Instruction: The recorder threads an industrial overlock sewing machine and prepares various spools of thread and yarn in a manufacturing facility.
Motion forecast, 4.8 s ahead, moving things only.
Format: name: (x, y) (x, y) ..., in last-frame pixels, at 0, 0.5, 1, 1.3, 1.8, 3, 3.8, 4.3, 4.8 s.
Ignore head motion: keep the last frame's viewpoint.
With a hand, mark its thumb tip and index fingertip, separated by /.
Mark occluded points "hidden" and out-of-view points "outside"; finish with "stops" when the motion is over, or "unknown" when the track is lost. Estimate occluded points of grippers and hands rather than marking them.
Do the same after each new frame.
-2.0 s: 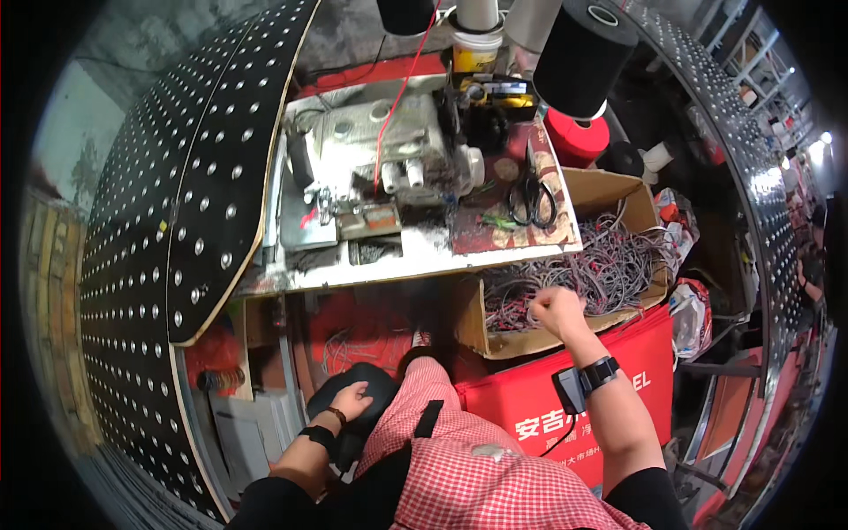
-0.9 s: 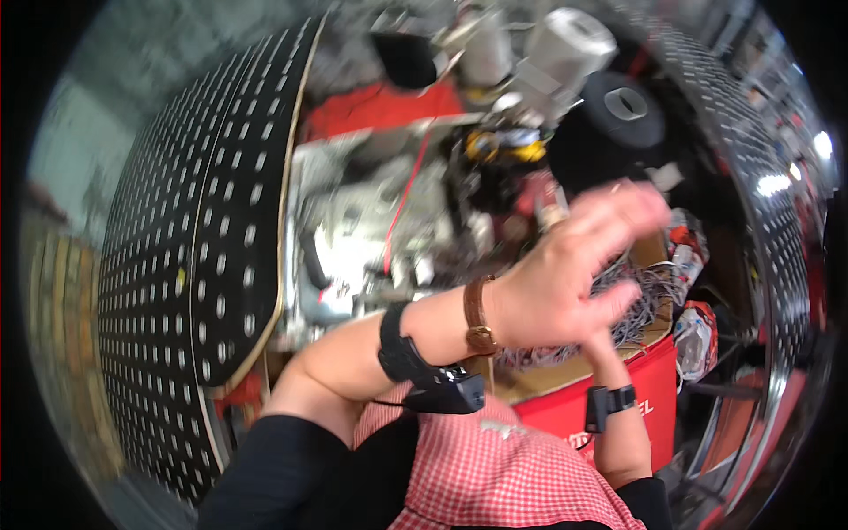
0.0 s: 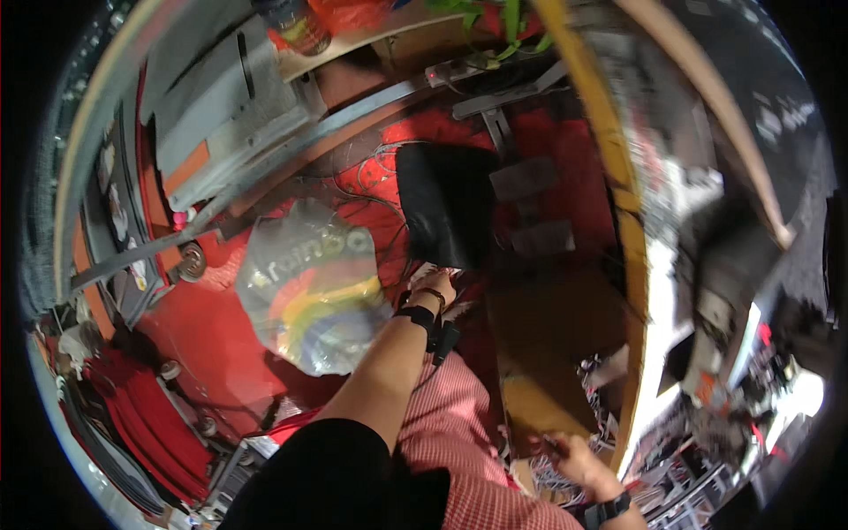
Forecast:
black seat pad: (448, 205) (454, 203) (433, 296) (281, 446) (218, 384) hidden hidden hidden hidden
small black thread snips: (554, 450) (551, 404) (565, 446) (572, 477) (601, 492) hidden hidden hidden hidden
left hand: (445, 285)/(441, 277) (454, 257)/(457, 261) (412, 327)/(412, 306) (243, 485)/(228, 459) (290, 409)/(271, 394) unknown
right hand: (544, 450)/(534, 442) (541, 410)/(531, 400) (549, 450)/(545, 439) (559, 483)/(554, 469) (590, 499)/(593, 485) unknown

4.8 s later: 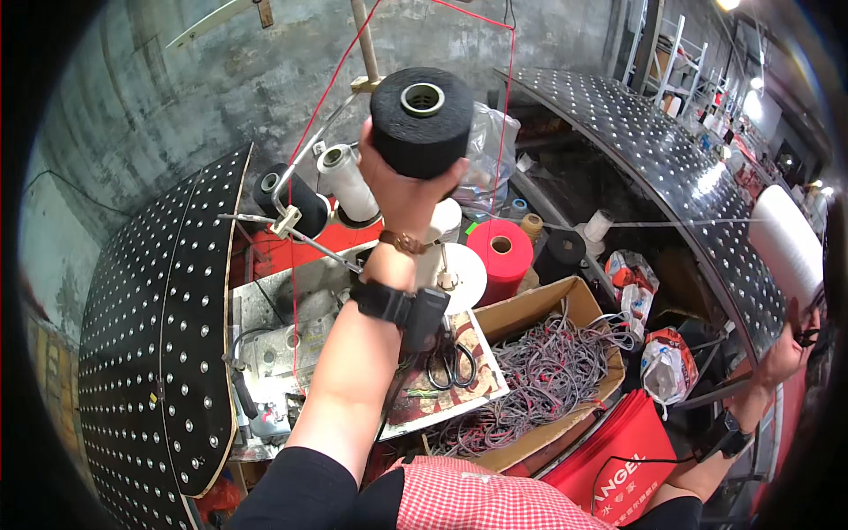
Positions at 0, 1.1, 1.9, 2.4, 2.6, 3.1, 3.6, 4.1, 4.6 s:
small black thread snips: hidden hidden hidden (539, 342) (503, 378) (487, 397) (480, 396) (473, 393) (466, 431)
large white thread cone: (790, 249) (499, 201) (443, 260) stops
large black thread cone: (421, 122) (407, 190) stops
left hand: (462, 164)/(379, 120) (442, 347)/(456, 371) (457, 394)/(461, 412) (448, 425)/(457, 429) (470, 436)/(474, 439) (470, 396)/(478, 387) (446, 379)/(460, 376) (446, 376)/(463, 370) (406, 347)/(437, 353)
right hand: (796, 309)/(810, 302) (557, 234)/(560, 192) (494, 258)/(475, 229) (508, 337)/(478, 336) (488, 362)/(461, 384) (463, 400)/(453, 404) (486, 403)/(498, 383) (442, 386)/(464, 370) (448, 395)/(433, 379)

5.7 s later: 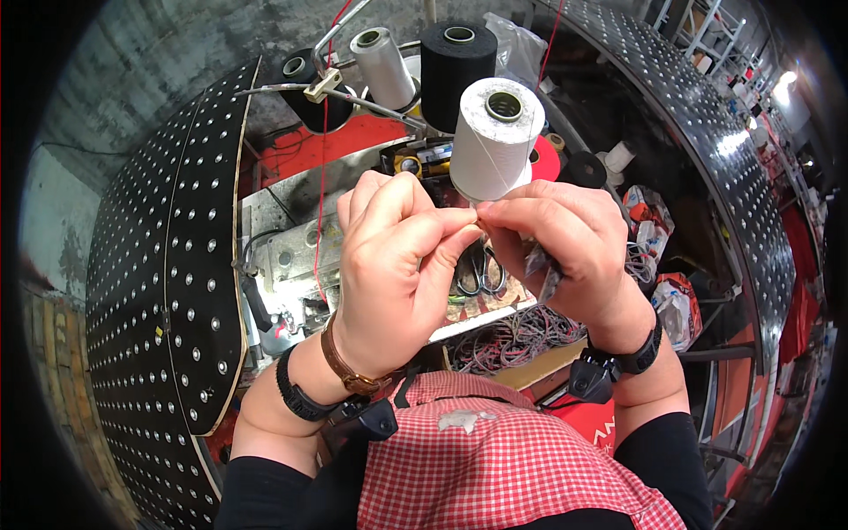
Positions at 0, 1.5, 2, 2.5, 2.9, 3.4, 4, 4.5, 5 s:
small black thread snips: (543, 269) (649, 217) (655, 248) (633, 235) (625, 229) (628, 241) (613, 265) hidden hidden
left hand: (468, 238)/(469, 222) (578, 247)/(578, 220) (581, 253)/(578, 244) (540, 272)/(557, 254) (528, 242)/(543, 214) (530, 260)/(530, 249) (476, 246)/(444, 287) (160, 143)/(158, 125) (235, 87)/(246, 89)
right hand: (503, 236)/(497, 210) (608, 213)/(599, 210) (610, 236)/(597, 215) (583, 226)/(572, 214) (571, 224)/(561, 210) (576, 231)/(595, 201) (581, 242)/(593, 228) (674, 199)/(668, 187) (404, 137)/(394, 142)

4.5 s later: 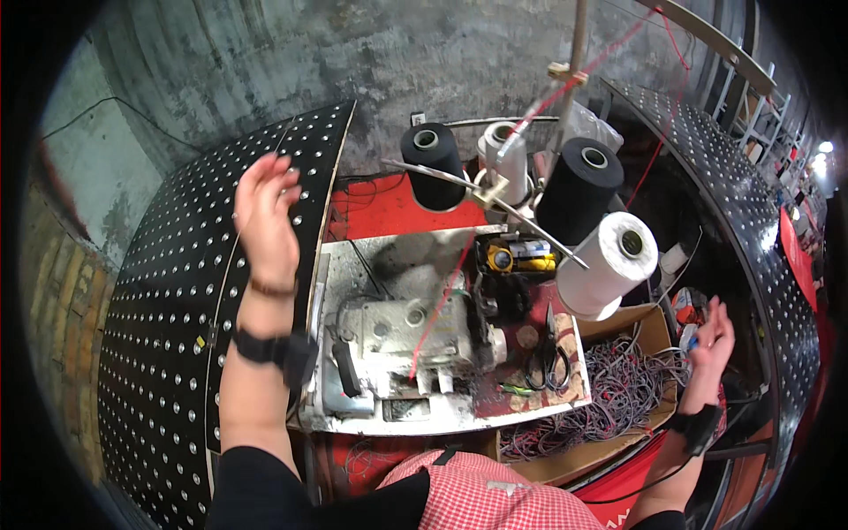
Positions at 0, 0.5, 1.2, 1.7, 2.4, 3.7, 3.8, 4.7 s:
small black thread snips: hidden hidden (404, 242) (470, 290) (597, 382) (411, 417) (413, 414) (396, 389)
slim white thread cone: (505, 162) (505, 162) (505, 162) (495, 159) (559, 350) (268, 325) (255, 312) (430, 164)
smaller black thread cone: (432, 166) (432, 166) (432, 166) (432, 166) (421, 105) (500, 164) stops
left hand: (273, 178)/(272, 155) (356, 143)/(367, 149) (292, 186)/(304, 203) (346, 186)/(344, 175) (408, 116)/(381, 94) (226, 353)/(311, 302) (215, 334)/(294, 286) (432, 176)/(421, 124)
right hand: (722, 312)/(719, 301) (512, 237)/(499, 238) (401, 250)/(397, 244) (474, 161)/(499, 144) (574, 380)/(587, 363) (386, 413)/(374, 410) (383, 414)/(374, 416) (379, 396)/(373, 375)

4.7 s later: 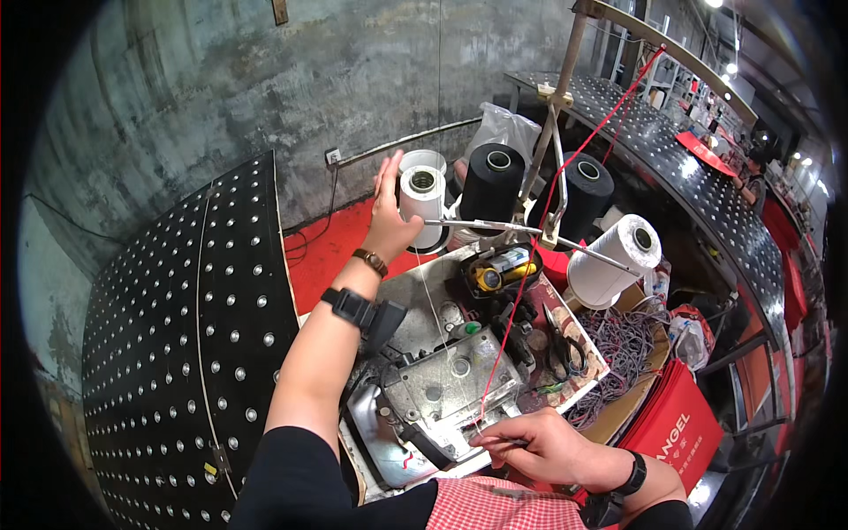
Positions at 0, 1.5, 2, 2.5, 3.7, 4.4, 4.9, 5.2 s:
small black thread snips: (510, 441) (537, 427) (648, 449) (634, 469) (650, 433) (611, 479) (568, 491) outside
left hand: (428, 217)/(405, 163) (463, 426)/(498, 430) (520, 460)/(541, 465) (546, 457)/(553, 465) (474, 452)/(491, 461) (508, 469)/(519, 462) (493, 469)/(489, 463) (475, 458)/(468, 456)
right hand: (497, 455)/(478, 441) (494, 442)/(491, 442) (608, 437)/(610, 431) (599, 474)/(600, 466) (596, 433)/(600, 423) (532, 486)/(541, 479) (514, 480)/(516, 481) (522, 498)/(514, 489)

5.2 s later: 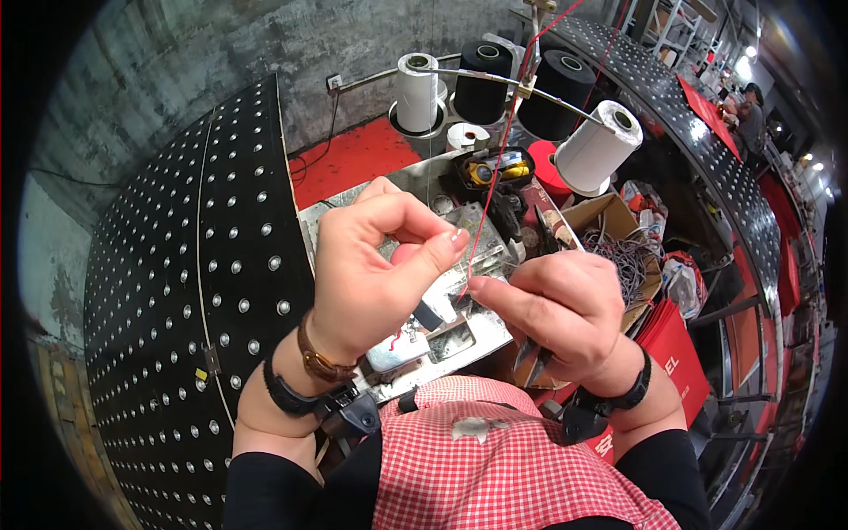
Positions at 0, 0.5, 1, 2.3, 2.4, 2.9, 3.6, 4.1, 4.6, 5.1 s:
small black thread snips: (530, 358) (565, 258) (515, 375) (517, 243) (523, 223) (529, 281) (483, 350) (457, 312) (500, 210) (452, 229)
left hand: (453, 245)/(446, 245) (458, 277)/(438, 265) (419, 225)/(407, 227) (437, 308)/(426, 296) (432, 301)/(420, 290) (417, 265)/(411, 260) (396, 246)/(397, 239) (389, 228)/(387, 211) (403, 253)/(392, 235) (361, 250)/(354, 227)
right hand: (507, 312)/(496, 278) (492, 255)/(491, 245) (479, 332)/(459, 301) (446, 249)/(457, 241) (458, 228)/(450, 221) (453, 264)/(459, 254) (449, 297)/(435, 266) (428, 271)/(421, 228) (424, 230)/(428, 226) (399, 240)/(394, 229)

